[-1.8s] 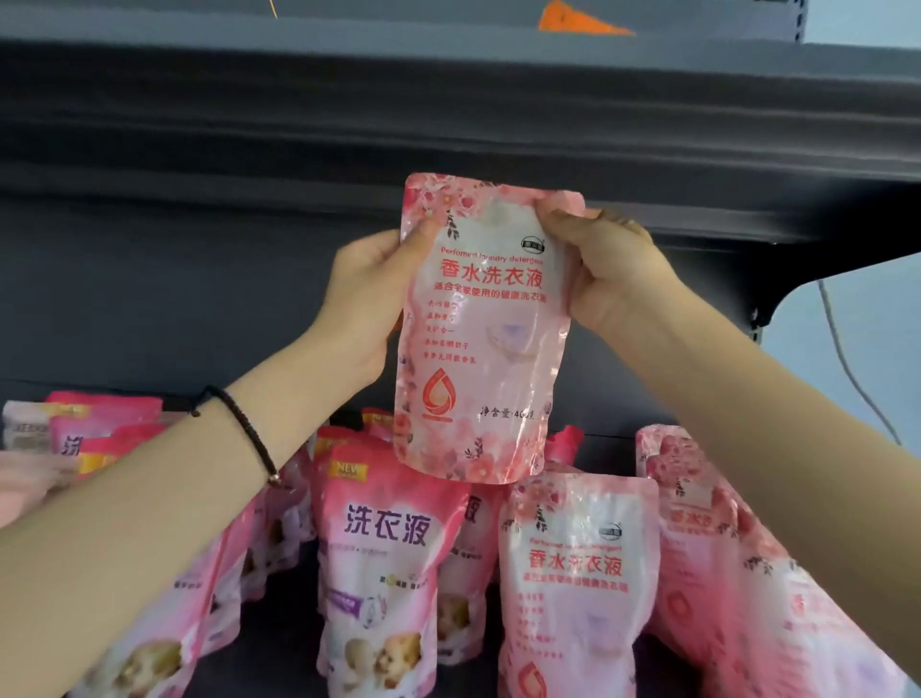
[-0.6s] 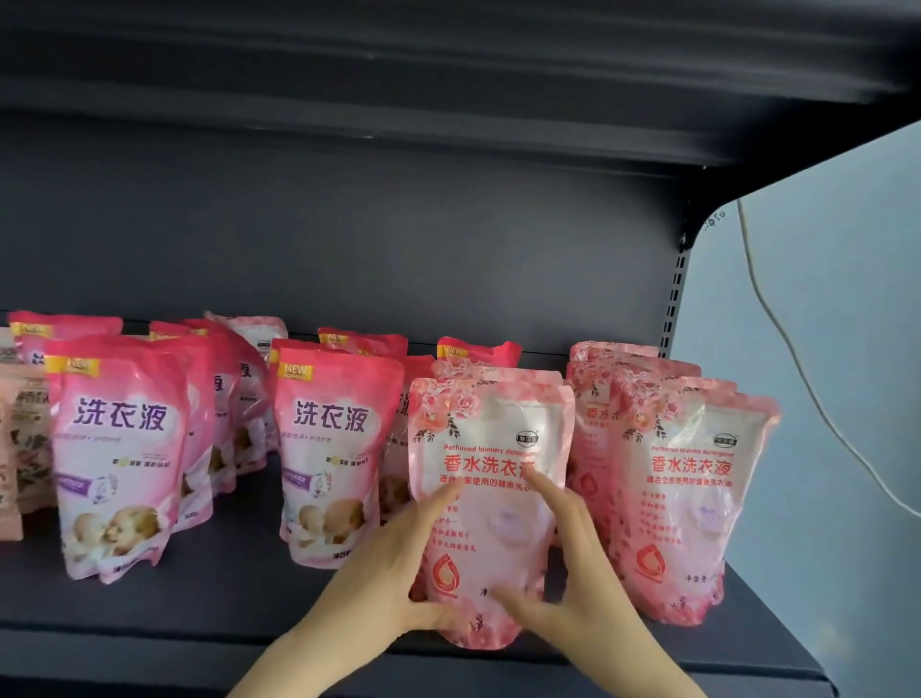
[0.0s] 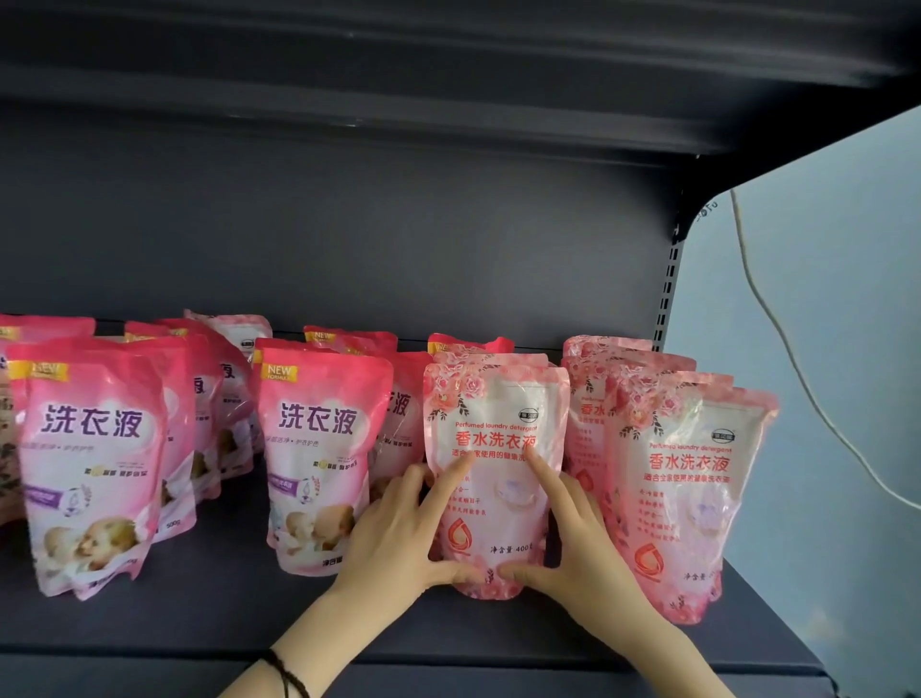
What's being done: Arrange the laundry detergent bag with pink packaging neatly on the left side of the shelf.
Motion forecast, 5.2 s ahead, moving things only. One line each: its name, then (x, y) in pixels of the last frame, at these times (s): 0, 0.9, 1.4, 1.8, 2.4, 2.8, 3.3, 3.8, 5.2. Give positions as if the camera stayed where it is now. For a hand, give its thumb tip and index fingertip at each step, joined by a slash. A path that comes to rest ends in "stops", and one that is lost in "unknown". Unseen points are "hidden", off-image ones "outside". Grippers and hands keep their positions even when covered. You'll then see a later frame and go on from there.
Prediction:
pale pink floral detergent pouch: (494, 479) (505, 441) stops
hot pink baby detergent pouch: (469, 345) (469, 345) (469, 345) (461, 333) (447, 227) (393, 257) (219, 428) (234, 496) (276, 425)
hot pink baby detergent pouch: (403, 425) (403, 425) (403, 425) (403, 425) (403, 425) (403, 425) (403, 425) (403, 425) (396, 358)
left hand: (491, 593)/(457, 455) (401, 332)/(404, 323) (439, 331)/(442, 317) (441, 326)/(421, 325) (412, 143)/(418, 148) (357, 137)/(363, 150) (209, 300)/(240, 315) (232, 384)/(241, 354) (365, 336)/(359, 334)
right hand: (496, 574)/(528, 448) (501, 338)/(490, 332) (505, 331)/(486, 321) (495, 322)/(499, 324) (456, 167)/(457, 182) (419, 161)/(419, 181) (289, 335)/(289, 358) (298, 412)/(318, 424) (409, 339)/(420, 336)

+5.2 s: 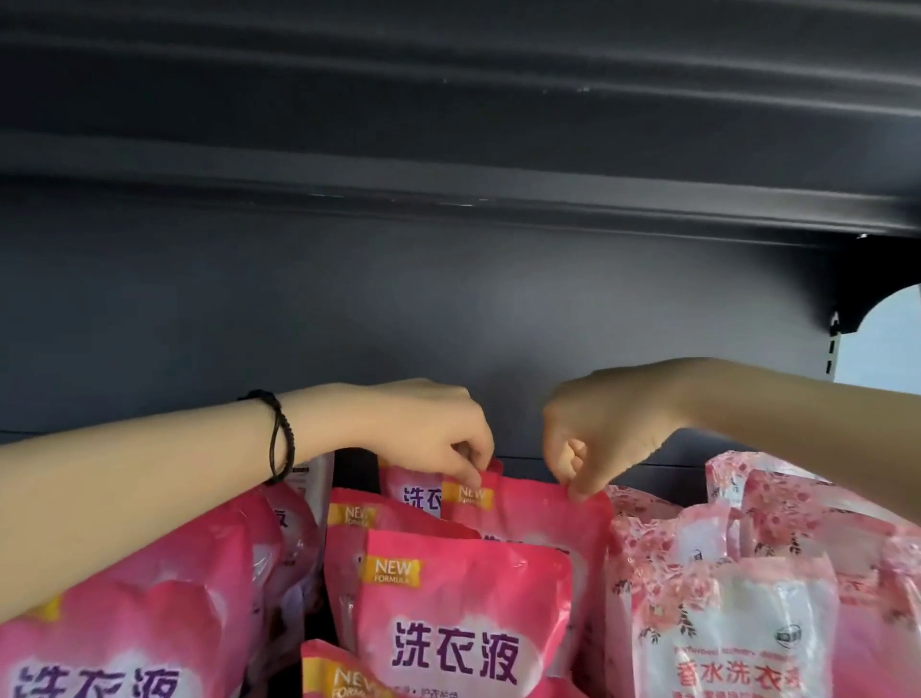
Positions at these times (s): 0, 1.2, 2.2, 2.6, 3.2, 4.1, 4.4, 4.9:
hot pink baby detergent pouch: (460, 619) (460, 619) (460, 619) (460, 619) (430, 621) (405, 591) (444, 586) (444, 586)
hot pink baby detergent pouch: (540, 521) (381, 533) (436, 519) (419, 517) stops
left hand: (486, 482)/(472, 476) (386, 510)/(389, 502) (414, 498)/(401, 492) (424, 482)/(423, 480) (393, 529)/(378, 534) (330, 538)/(341, 544) (283, 517)/(300, 507) (99, 500)/(123, 532)
right hand: (562, 495)/(578, 491) (427, 522)/(450, 514) (471, 494)/(479, 493) (476, 492)/(506, 491) (495, 548)/(508, 549) (474, 557)/(481, 563) (479, 556)/(486, 566) (405, 470)/(402, 508)

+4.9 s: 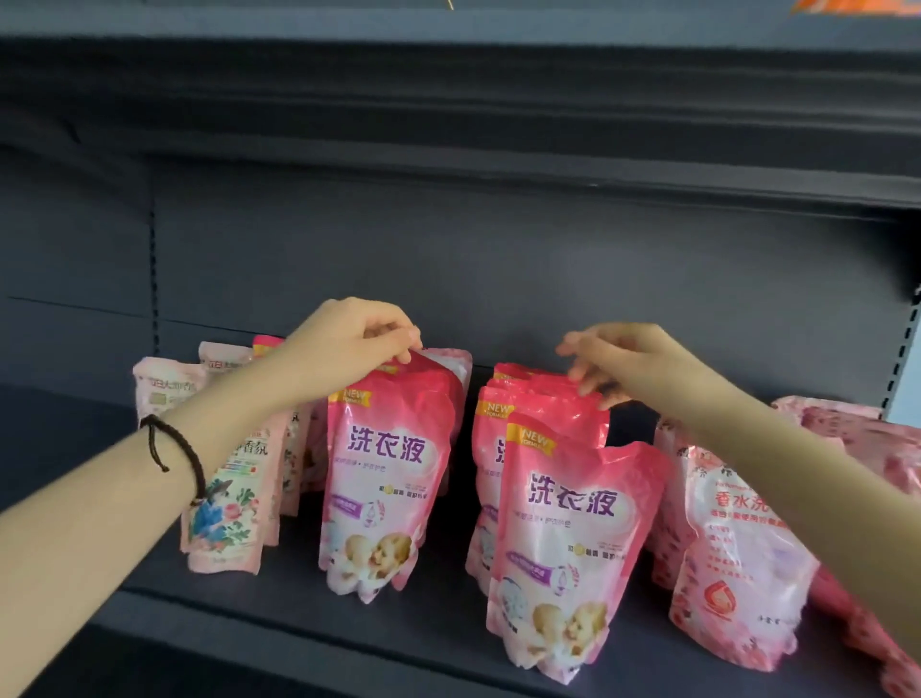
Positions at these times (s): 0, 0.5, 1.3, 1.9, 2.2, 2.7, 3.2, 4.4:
pale pink floral detergent pouch: (452, 374) (452, 374) (439, 364) (435, 302) (446, 273) (493, 282) (698, 244) (802, 592)
left hand: (420, 333)/(428, 350) (327, 359)/(328, 347) (400, 348)/(409, 342) (410, 236)/(409, 245) (417, 209)/(427, 211) (449, 184)/(468, 190) (673, 99)/(690, 141) (767, 498)/(727, 448)
right hand: (563, 337)/(557, 361) (438, 371)/(451, 351) (457, 355)/(460, 351) (468, 241)/(462, 247) (486, 184)/(478, 199) (551, 194)/(542, 195) (811, 132)/(785, 140) (867, 513)/(861, 523)

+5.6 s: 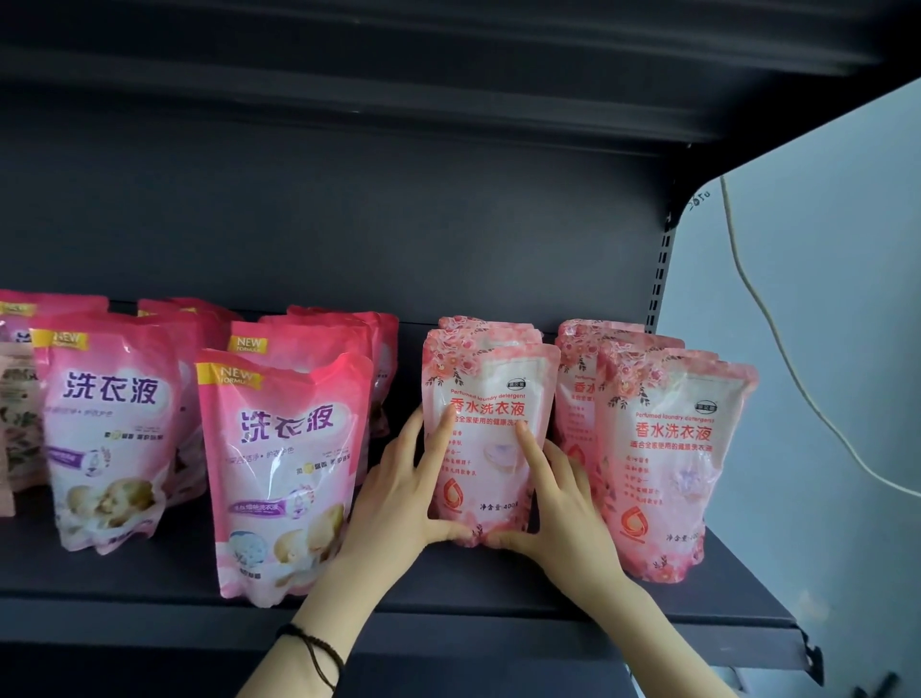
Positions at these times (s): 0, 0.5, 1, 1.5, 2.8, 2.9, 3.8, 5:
hot pink baby detergent pouch: (282, 472) (282, 472) (276, 480) (292, 455) (285, 451) (266, 450) (288, 444) (78, 457)
left hand: (482, 531)/(445, 408) (398, 459)/(393, 448) (228, 378)/(237, 358) (239, 338)/(243, 324) (231, 512)/(178, 404) (194, 448)/(144, 360) (243, 306)/(219, 333) outside
right hand: (478, 537)/(527, 421) (468, 435)/(467, 418) (318, 352)/(301, 333) (325, 339)/(324, 343) (260, 525)/(282, 427) (295, 463)/(319, 381) (339, 318)/(353, 367) (163, 339)/(124, 381)

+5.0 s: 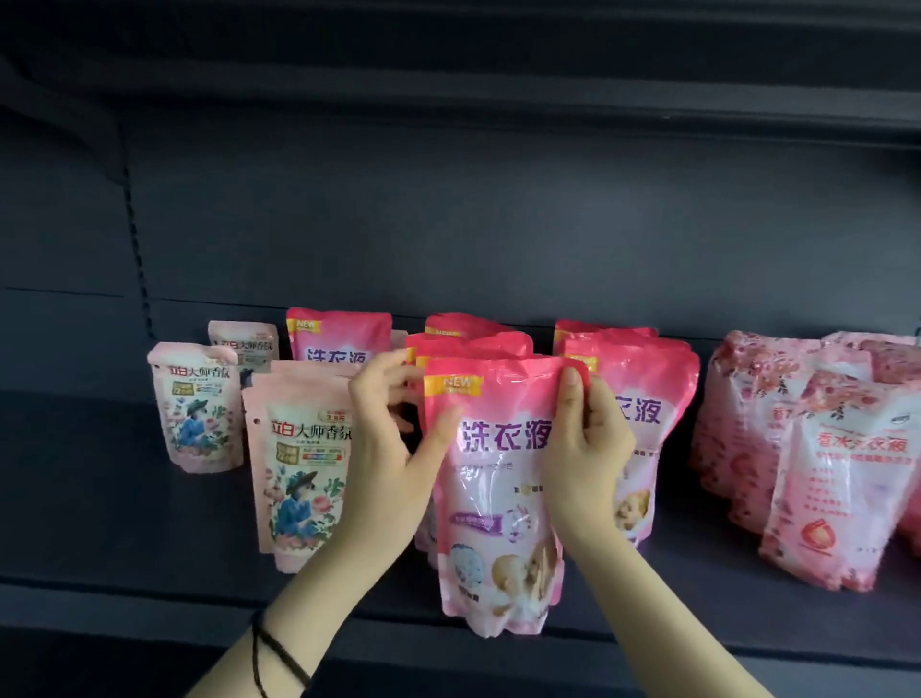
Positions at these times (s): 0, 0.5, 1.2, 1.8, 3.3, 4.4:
hot pink baby detergent pouch: (499, 492) (496, 497) (476, 449) (478, 459) hidden (449, 344)
left hand: (467, 417)/(416, 356) (504, 637)/(474, 476) (471, 532)/(446, 424) (465, 534)/(449, 431) (463, 309)/(466, 301) (457, 308)/(456, 307)
right hand: (573, 374)/(567, 420) (515, 468)/(579, 387) (469, 534)/(482, 427) (528, 509)/(515, 425) (495, 326)/(510, 319) (512, 306)/(509, 309)

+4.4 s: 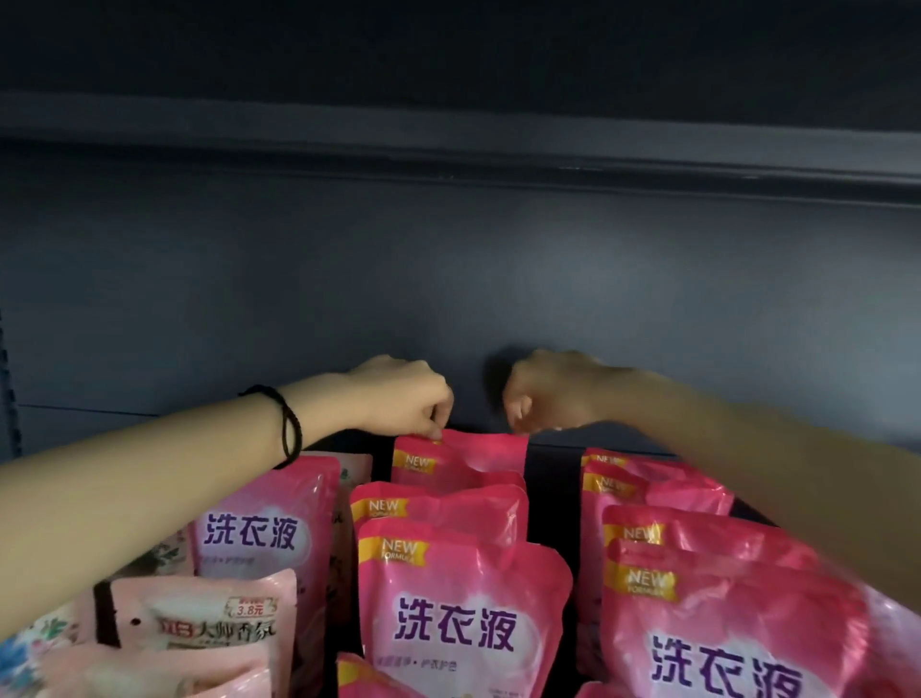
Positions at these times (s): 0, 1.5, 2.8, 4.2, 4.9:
hot pink baby detergent pouch: (374, 681) (374, 681) (374, 681) outside outside
hot pink baby detergent pouch: (439, 511) (439, 511) (477, 508) (475, 536) (475, 536)
hot pink baby detergent pouch: (460, 461) (480, 470) (469, 461) stops
left hand: (442, 429)/(441, 425) (450, 452)/(430, 446) (428, 501)/(417, 498) outside/(439, 675) (426, 596)/(390, 614)
right hand: (521, 427)/(516, 429) (516, 456)/(530, 458) (531, 501)/(551, 500) outside (511, 616)/(552, 636)

